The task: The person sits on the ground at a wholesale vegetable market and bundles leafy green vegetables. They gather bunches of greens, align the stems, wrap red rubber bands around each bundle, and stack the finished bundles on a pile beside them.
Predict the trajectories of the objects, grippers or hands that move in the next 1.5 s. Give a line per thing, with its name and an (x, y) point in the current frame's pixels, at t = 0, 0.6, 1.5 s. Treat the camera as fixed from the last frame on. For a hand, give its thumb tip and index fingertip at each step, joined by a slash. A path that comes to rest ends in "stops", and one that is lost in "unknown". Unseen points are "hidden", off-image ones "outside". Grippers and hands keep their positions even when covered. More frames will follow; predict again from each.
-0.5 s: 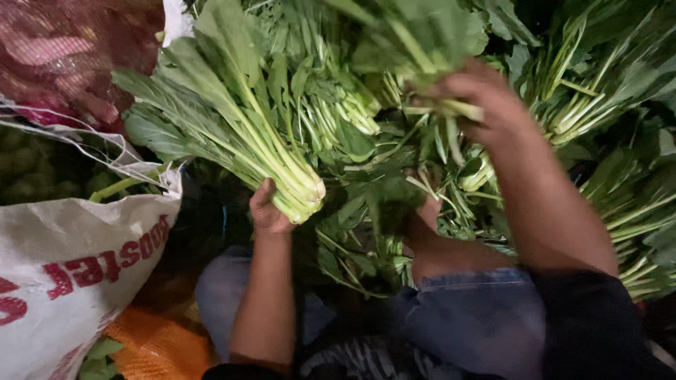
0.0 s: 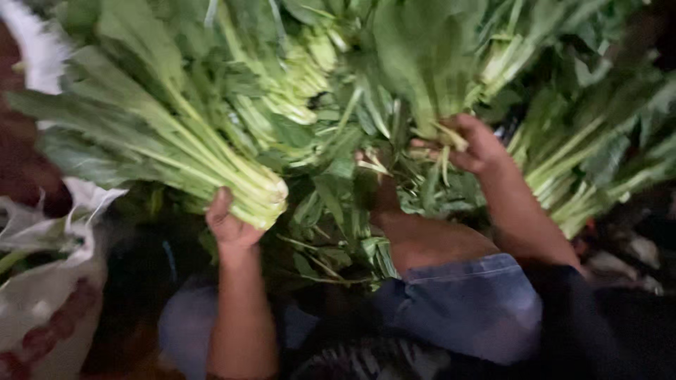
large bunch of pale-stemmed greens: (169, 127) (178, 122) (188, 136)
small bunch of leafy greens: (431, 74) (420, 91) (420, 91)
left hand: (217, 191)/(241, 163) (220, 194)/(245, 166) (243, 178)/(260, 151)
right hand: (460, 119)/(440, 120) (496, 97)/(517, 85) (424, 119)/(427, 83)

